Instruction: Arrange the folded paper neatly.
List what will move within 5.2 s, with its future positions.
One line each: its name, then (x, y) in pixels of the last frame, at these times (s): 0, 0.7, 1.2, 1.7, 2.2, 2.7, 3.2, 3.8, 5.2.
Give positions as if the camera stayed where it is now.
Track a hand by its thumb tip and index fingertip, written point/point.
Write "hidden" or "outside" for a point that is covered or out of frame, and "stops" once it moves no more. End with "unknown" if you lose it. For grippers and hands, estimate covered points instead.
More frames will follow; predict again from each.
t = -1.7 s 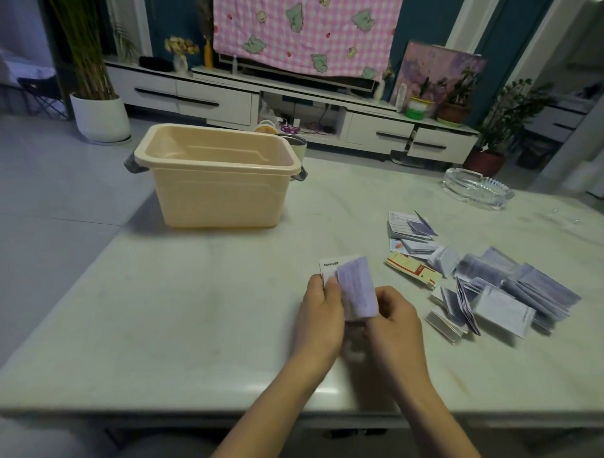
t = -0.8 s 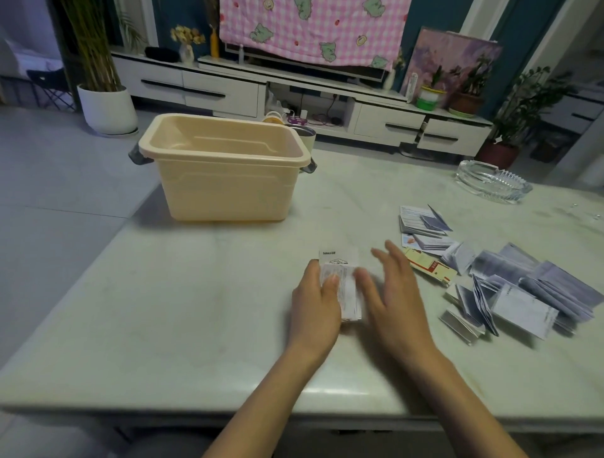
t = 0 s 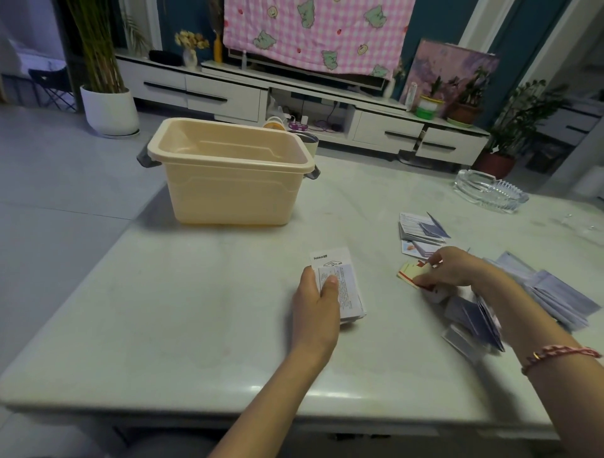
stack of folded paper leaflets: (340, 285) (328, 272) (328, 271) (348, 284) (388, 307) (390, 310) (385, 306) (389, 316) (385, 314)
yellow and red folded leaflet: (417, 277) (335, 270) (334, 274) (357, 287) (399, 311) (401, 315) (393, 309) (396, 321) (387, 323)
thick grey-white folded leaflet: (478, 321) (478, 321) (478, 321) (478, 321) (478, 312) (510, 295) (414, 314) hidden hidden
small folded white leaflet: (463, 344) (463, 344) (463, 344) (463, 344) (463, 344) (463, 344) (463, 344) (462, 341) (390, 314)
left hand: (330, 273)/(336, 273) (328, 262)/(332, 267) (323, 284)/(325, 253) (352, 281)/(355, 273) (391, 294)/(396, 292) (391, 299)/(400, 295) (383, 297)/(378, 281) (389, 309)/(396, 301) (376, 300)/(387, 294)
right hand: (413, 280)/(426, 271) (346, 266)/(342, 251) (327, 285)/(327, 252) (350, 285)/(348, 276) (469, 326)/(476, 311) (528, 309)/(523, 326) (406, 307)/(400, 298) (462, 334)/(465, 344) (461, 324)/(451, 289)

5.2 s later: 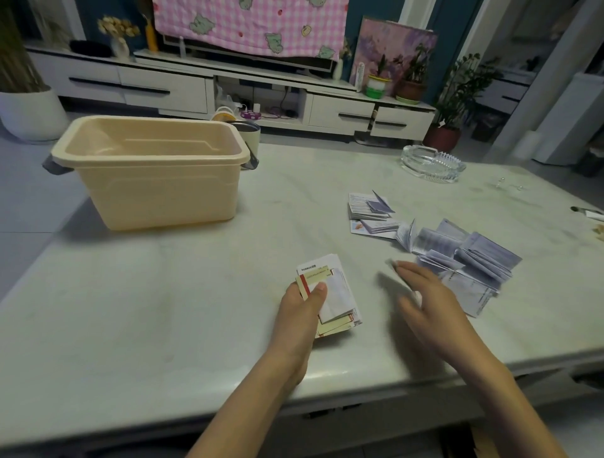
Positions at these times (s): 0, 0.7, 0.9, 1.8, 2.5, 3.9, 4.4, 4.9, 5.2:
stack of folded paper leaflets: (329, 295) (326, 287) (322, 278) (338, 299) (334, 293) (314, 282) (315, 284) (322, 286) (320, 287)
cream folded leaflet: hidden (330, 290) (326, 287) (343, 304) hidden hidden hidden hidden hidden
flat white folded leaflet: (469, 293) (469, 293) (469, 293) (462, 291) (338, 297) (312, 284) hidden hidden hidden
folded printed white leaflets: (438, 263) (438, 263) (438, 263) (438, 263) (438, 263) (360, 280) (332, 280) (374, 261) (330, 285)
left hand: (320, 282)/(330, 275) (321, 279)/(320, 270) (324, 286)/(318, 267) (336, 286)/(337, 276) (335, 290)/(339, 278) (313, 273)/(313, 260) (318, 273)/(325, 264) (313, 273)/(315, 263) (313, 269)/(324, 267)
right hand: (401, 293)/(391, 262) (335, 290)/(346, 251) (325, 290)/(321, 262) (465, 292)/(462, 287) (335, 295)/(347, 292) (346, 274)/(345, 263) (319, 273)/(338, 266) (378, 259)/(377, 250) (334, 270)/(336, 269)

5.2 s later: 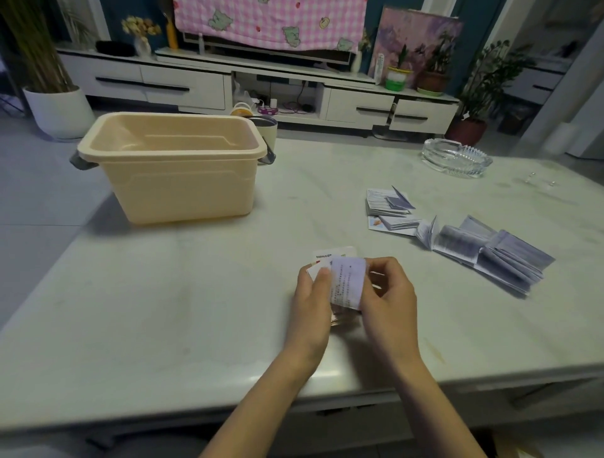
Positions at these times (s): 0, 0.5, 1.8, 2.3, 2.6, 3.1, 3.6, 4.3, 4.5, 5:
stack of folded paper leaflets: (337, 284) (339, 270) (347, 278) (349, 280) (344, 279) (315, 270) (296, 263) (289, 259) stops
bunch of grey-white folded leaflets: (516, 262) (516, 262) (516, 262) (500, 259) (488, 264) (366, 272) (325, 274) (319, 272) (314, 259) (317, 267)
left hand: (330, 266)/(341, 264) (349, 292)/(327, 238) (355, 288)/(355, 266) (355, 288)/(355, 269) (352, 288)/(349, 266) (319, 269)/(335, 259) (299, 259)/(323, 251) (294, 257)/(313, 245) (294, 255)/(311, 246) (292, 258)/(306, 246)
right hand: (352, 268)/(353, 266) (332, 267)/(334, 250) (427, 260)/(442, 248) (473, 272)/(492, 253) (493, 272)/(499, 264) (372, 282)/(368, 239) (333, 252)/(326, 239) (318, 239)/(310, 249) (323, 234)/(311, 235) (321, 239)/(314, 240)

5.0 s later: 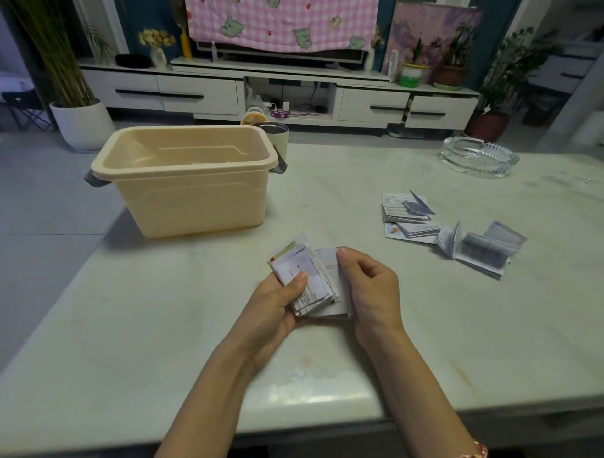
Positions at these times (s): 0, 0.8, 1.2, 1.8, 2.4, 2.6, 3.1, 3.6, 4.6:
stack of folded paper leaflets: (303, 277) (295, 274) (283, 270) (263, 263) (279, 267) (280, 266) (260, 262) (282, 269) (284, 268)
bunch of grey-white folded leaflets: (332, 282) (359, 263) (324, 280) (332, 258) (329, 258) (333, 256) (319, 283) (325, 272) (335, 271)
left hand: (307, 273)/(321, 259) (299, 268)/(310, 251) (286, 263)/(298, 247) (266, 257)/(271, 238) (278, 258)/(296, 244) (278, 256)/(295, 242) (260, 254)/(269, 237) (279, 259)/(298, 247) (283, 259)/(298, 246)
right hand: (336, 251)/(329, 253) (374, 248)/(379, 236) (317, 266)/(314, 276) (344, 263)/(346, 270) (345, 260)/(345, 273) (352, 259)/(353, 273) (320, 274)/(310, 272) (339, 255)/(326, 243) (318, 277)/(336, 242)

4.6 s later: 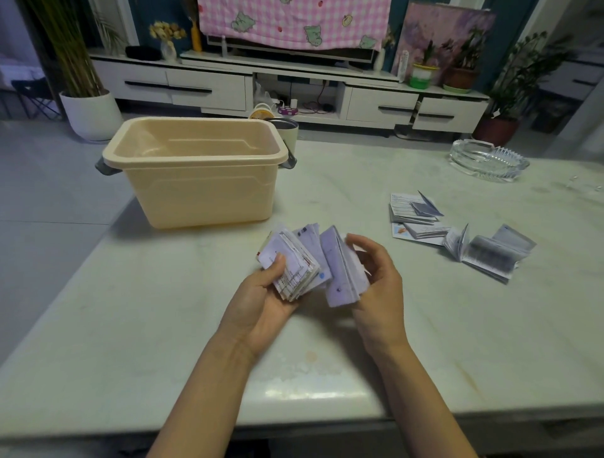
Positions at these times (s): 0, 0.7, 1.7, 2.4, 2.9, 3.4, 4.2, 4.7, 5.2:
stack of folded paper leaflets: (291, 263) (304, 268) (320, 262) (310, 260) (313, 298) (321, 312) (303, 320) (292, 325) (302, 320)
left hand: (290, 254)/(306, 242) (306, 265)/(320, 249) (316, 288)/(306, 232) (311, 270)/(304, 247) (261, 242)/(242, 221) (292, 277)/(293, 261) (287, 276)/(280, 254) (299, 322)/(278, 302) (299, 334)/(291, 311)
right hand: (324, 273)/(344, 239) (356, 260)/(334, 256) (323, 290)/(321, 250) (299, 283)/(305, 255) (319, 305)/(318, 289) (333, 258)/(324, 259) (304, 269)/(323, 251) (311, 273)/(320, 270) (308, 272)/(302, 299)

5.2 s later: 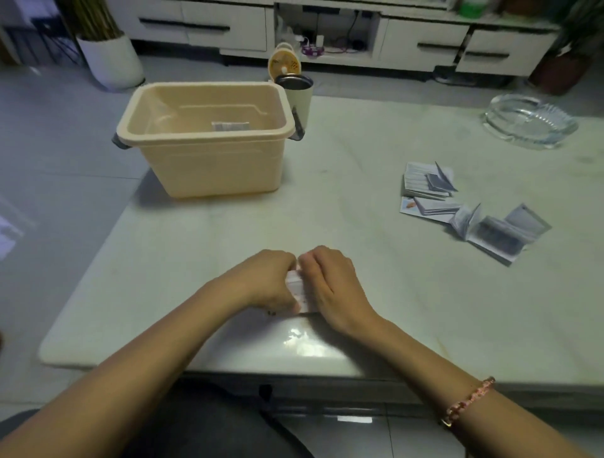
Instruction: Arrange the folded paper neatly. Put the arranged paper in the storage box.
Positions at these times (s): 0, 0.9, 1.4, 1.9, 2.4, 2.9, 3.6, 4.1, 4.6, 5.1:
stack of folded paper leaflets: (300, 291) (290, 254) (262, 76) (250, 138) (268, 145) (265, 145) (263, 142) (262, 142) (262, 144) (237, 228)
beige plastic storage box: (210, 138) (210, 138) (220, 138) (225, 191) (232, 210) stops
left hand: (298, 302)/(292, 281) (285, 261)/(282, 256) (219, 146)/(208, 145) (246, 181)/(235, 215) (277, 210)/(263, 199) (260, 220)/(257, 209) (252, 212)/(248, 205) (246, 219)/(248, 199) (243, 203)/(242, 192) (235, 207)/(237, 218)
right hand: (305, 252)/(301, 272) (298, 259)/(293, 255) (265, 84)/(270, 71) (252, 137)/(257, 123) (271, 146)/(277, 128) (269, 148)/(275, 128) (266, 146)/(273, 126) (265, 146)/(273, 125) (265, 147)/(272, 126) (261, 235)/(262, 240)

